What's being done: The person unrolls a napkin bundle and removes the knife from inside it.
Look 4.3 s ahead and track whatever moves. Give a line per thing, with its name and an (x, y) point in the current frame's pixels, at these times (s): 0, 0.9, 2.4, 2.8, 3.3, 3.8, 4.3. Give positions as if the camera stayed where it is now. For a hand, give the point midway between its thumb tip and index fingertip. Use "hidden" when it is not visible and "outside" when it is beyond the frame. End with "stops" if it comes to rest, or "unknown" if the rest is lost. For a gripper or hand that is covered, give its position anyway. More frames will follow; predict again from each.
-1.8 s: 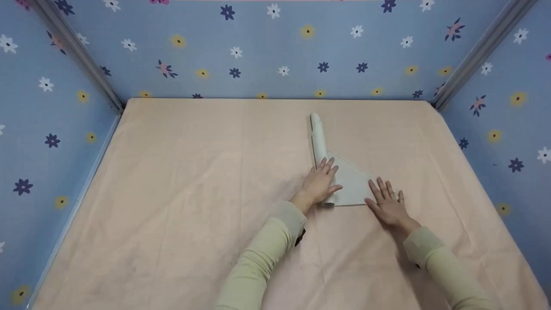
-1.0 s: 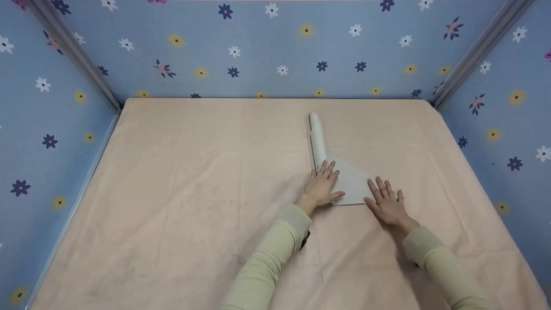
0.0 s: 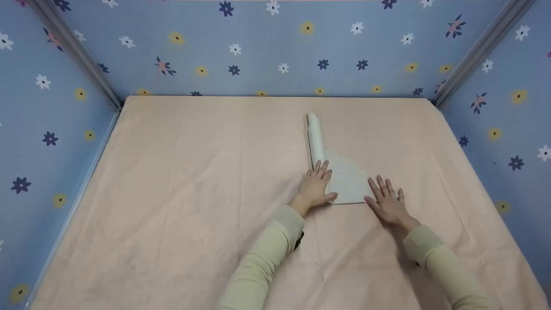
pale green cloth napkin: (336, 171) hidden (328, 169) hidden hidden hidden (325, 169)

